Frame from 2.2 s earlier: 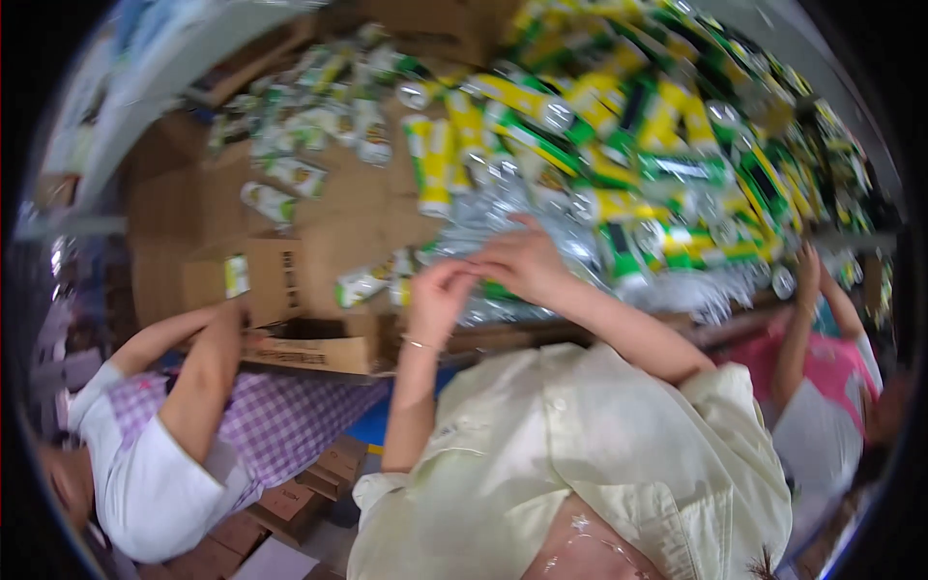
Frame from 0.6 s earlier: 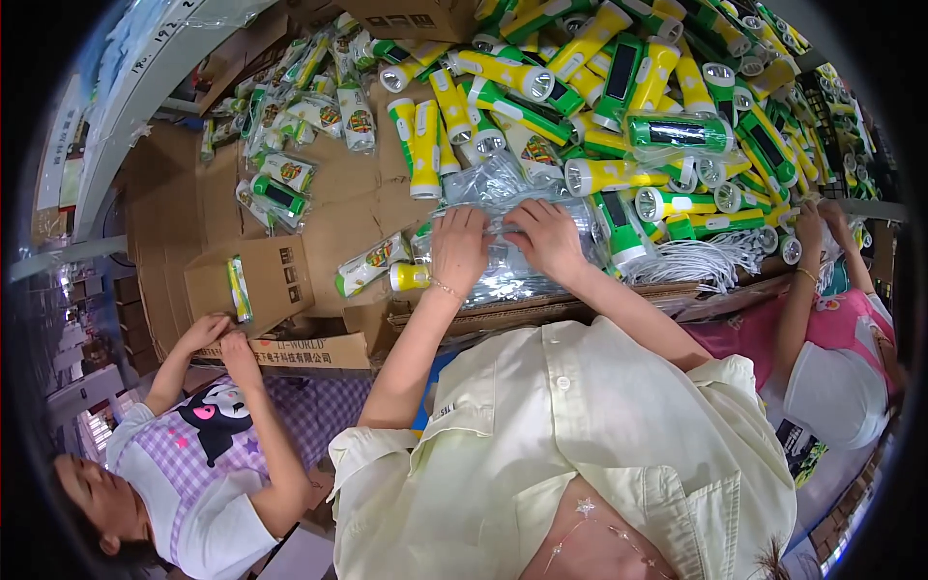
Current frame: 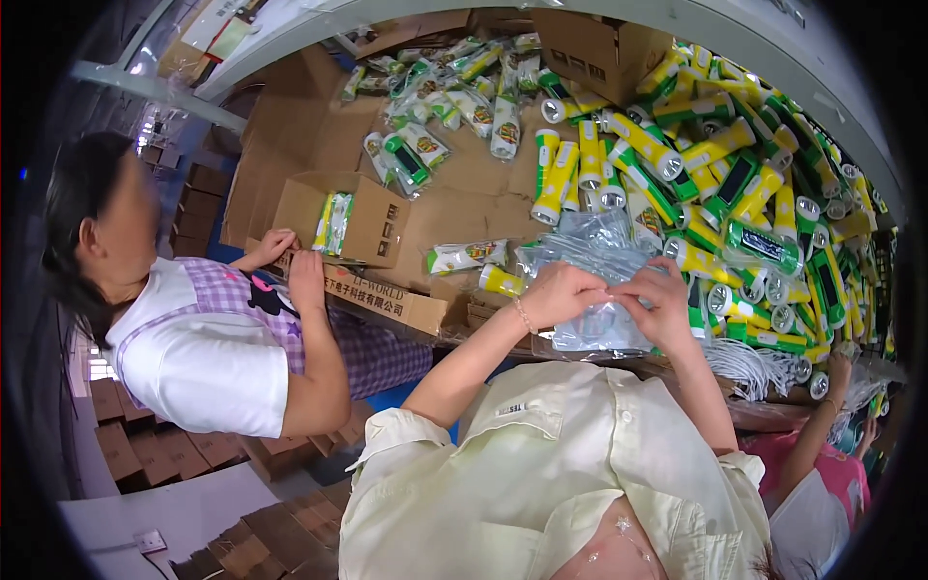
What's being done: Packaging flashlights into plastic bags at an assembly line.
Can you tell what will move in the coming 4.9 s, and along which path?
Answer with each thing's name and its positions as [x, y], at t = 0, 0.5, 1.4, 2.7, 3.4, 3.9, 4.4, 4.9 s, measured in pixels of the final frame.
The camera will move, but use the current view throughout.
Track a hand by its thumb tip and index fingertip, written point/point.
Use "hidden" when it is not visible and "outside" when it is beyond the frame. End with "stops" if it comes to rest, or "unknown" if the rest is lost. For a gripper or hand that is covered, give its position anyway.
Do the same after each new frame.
green and yellow flashlight: [642, 142] [642, 142] [642, 142] [630, 280] [588, 280] [582, 303] [594, 305] [592, 304]
clear plastic bag: [606, 297] [607, 286] [588, 304] [596, 314] [591, 297] [578, 306] [592, 308] [590, 308]
short white cable: hidden hidden hidden hidden hidden hidden [730, 359] [556, 228]
left hand: [606, 298]/[596, 298] [589, 287]/[584, 285] [555, 275]/[538, 282] [573, 265]/[568, 265] [575, 264]/[574, 256] [556, 265]/[552, 260] [566, 264]/[562, 260] [572, 261]/[565, 256]
right hand: [617, 298]/[618, 293] [644, 310]/[632, 306] [731, 195]/[731, 186] [613, 294]/[618, 254] [621, 300]/[616, 278] [720, 340]/[723, 339] [738, 351]/[737, 347] [641, 276]/[642, 267]

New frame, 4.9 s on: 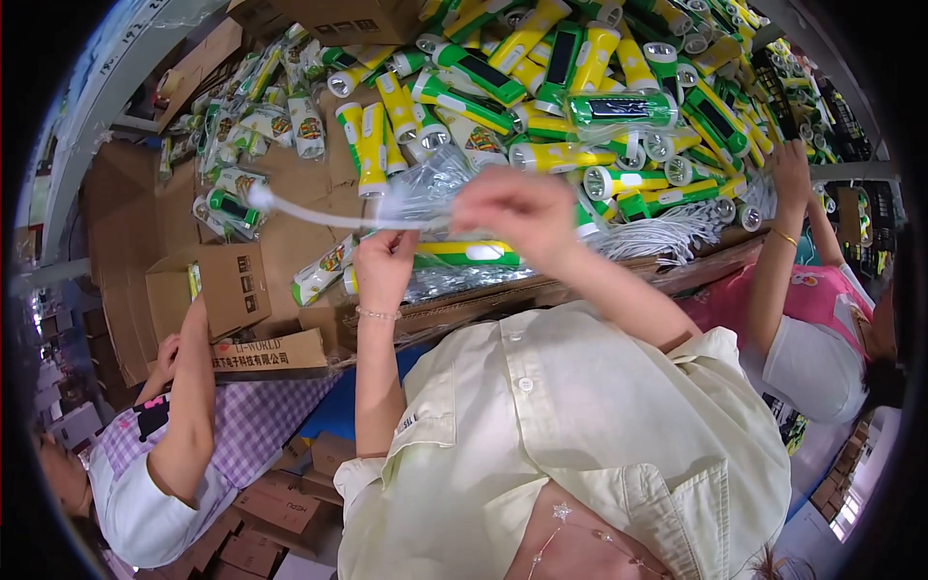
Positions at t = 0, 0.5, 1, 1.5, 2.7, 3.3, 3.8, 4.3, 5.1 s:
green and yellow flashlight: [461, 254] [452, 260] [450, 271] [456, 266] [212, 195] stops
clear plastic bag: [464, 257] [457, 262] [457, 266] [461, 264] [212, 195] stops
clear plastic bag: hidden hidden hidden hidden [446, 227] [453, 238] [467, 252] [473, 248] [468, 258]
short white cable: [355, 220] [443, 234] hidden hidden hidden hidden hidden hidden hidden
left hand: [413, 227]/[407, 225] [424, 236]/[423, 233] [425, 263]/[419, 254] [416, 260]/[417, 258] [428, 227]/[425, 208] [451, 233]/[446, 223] [460, 256]/[452, 259] [458, 250]/[454, 252] [412, 266]/[405, 275]
right hand: [474, 215]/[470, 205] [481, 247]/[471, 243] [439, 264]/[432, 242] [420, 253]/[424, 244] [465, 226]/[465, 212] [464, 224]/[465, 218] [472, 247]/[470, 244] [513, 240]/[492, 238] [613, 199]/[612, 172]

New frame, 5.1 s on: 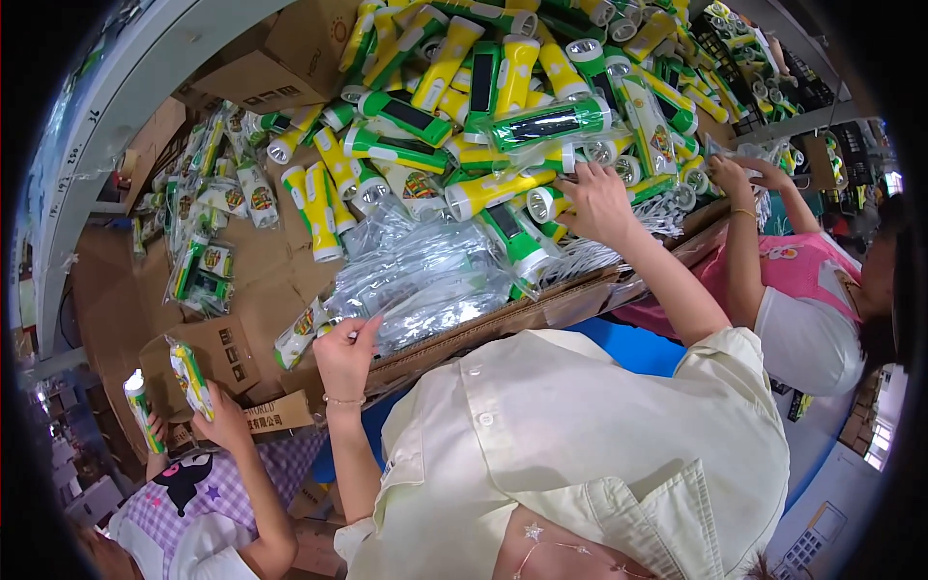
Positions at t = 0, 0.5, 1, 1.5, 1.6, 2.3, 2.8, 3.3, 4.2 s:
green and yellow flashlight: [563, 199] [461, 249] [439, 214] [480, 223] [456, 204] [439, 280] [430, 298] [438, 291] hidden
clear plastic bag: [428, 302] [435, 301] [429, 298] [448, 283] [435, 290] [435, 292] [432, 299] [443, 291] [411, 313]
short white cable: hidden hidden hidden hidden hidden hidden [575, 248] [379, 282] hidden
left hand: [375, 319]/[371, 327] [377, 298]/[375, 297] [389, 300]/[391, 296] [390, 295]/[388, 295] [389, 296]/[387, 296] [374, 295]/[373, 289] [368, 291]/[367, 289] [372, 289]/[371, 287] [371, 312]/[371, 306]
right hand: [568, 212]/[561, 185] [476, 269]/[459, 206] [445, 194]/[425, 190] [465, 222]/[462, 184] [454, 238]/[449, 182] [438, 294]/[416, 270] [587, 241]/[586, 239] [452, 250]/[444, 239] [377, 314]/[374, 299]

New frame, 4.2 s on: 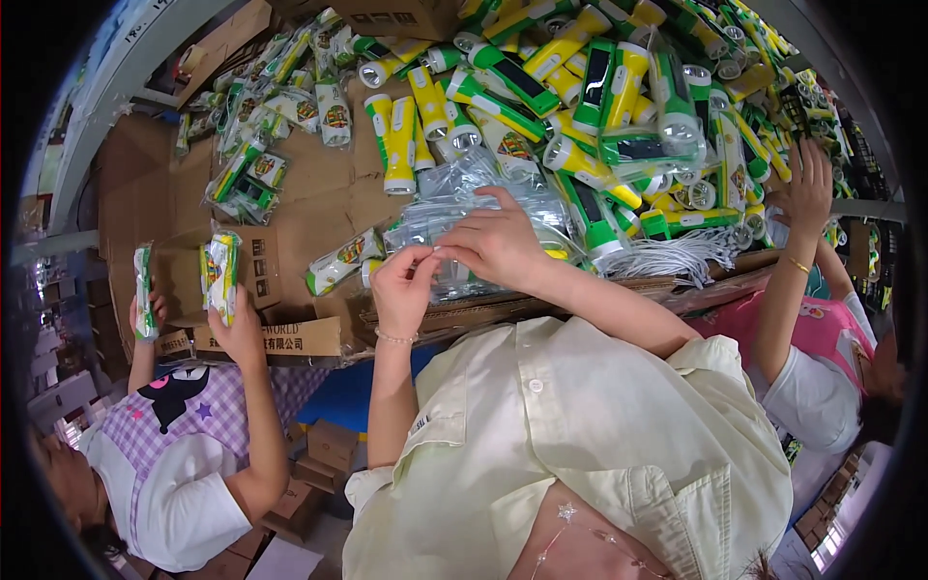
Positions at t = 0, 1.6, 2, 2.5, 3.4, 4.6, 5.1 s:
green and yellow flashlight: [400, 145] [400, 145] [400, 145] [398, 146] [470, 243] [503, 256] [478, 254]
clear plastic bag: [471, 268] [246, 179] stops
clear plastic bag: hidden [481, 244] [467, 251] [471, 259] [486, 262] [504, 257] [486, 259]
short white cable: hidden hidden hidden hidden hidden [690, 206] [467, 272]
left hand: [433, 256]/[435, 251] [468, 246]/[467, 237] [438, 259]/[431, 258] [397, 265]/[390, 269] [433, 259]/[433, 265] [445, 232]/[436, 236] [445, 234]/[436, 252]
right hand: [445, 259]/[446, 243] [495, 242]/[494, 238] [508, 256]/[496, 256] [414, 169]/[390, 154] [486, 259]/[468, 223] [704, 182]/[704, 178] [499, 241]/[495, 245]

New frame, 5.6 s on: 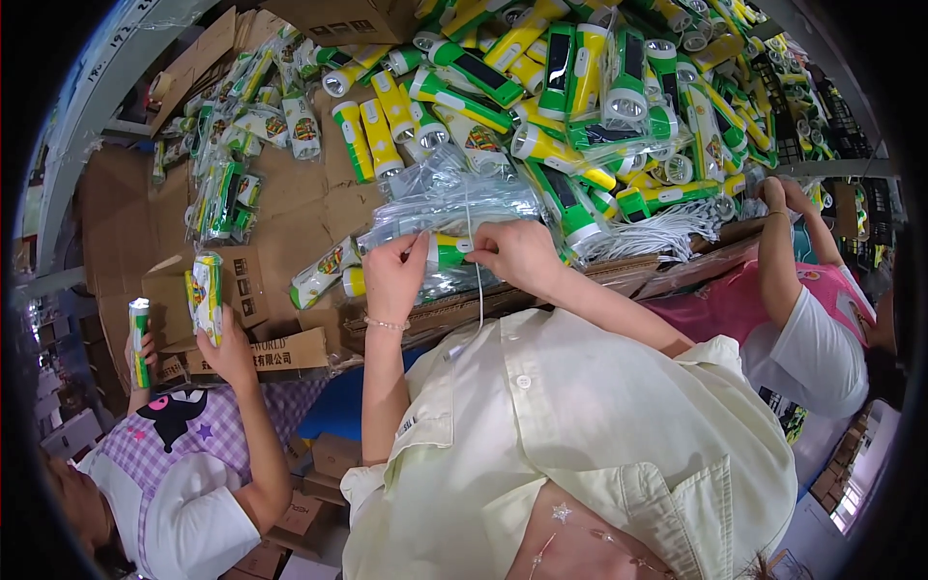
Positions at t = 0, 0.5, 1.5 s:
green and yellow flashlight: [457, 252] [480, 250] [502, 261]
clear plastic bag: [464, 257] [481, 253] [497, 258]
short white cable: [478, 283] [447, 203] [467, 232]
left hand: [426, 237]/[421, 248] [422, 239]/[418, 245] [437, 269]/[438, 246]
right hand: [469, 260]/[486, 252] [465, 193]/[460, 178] [487, 195]/[499, 186]

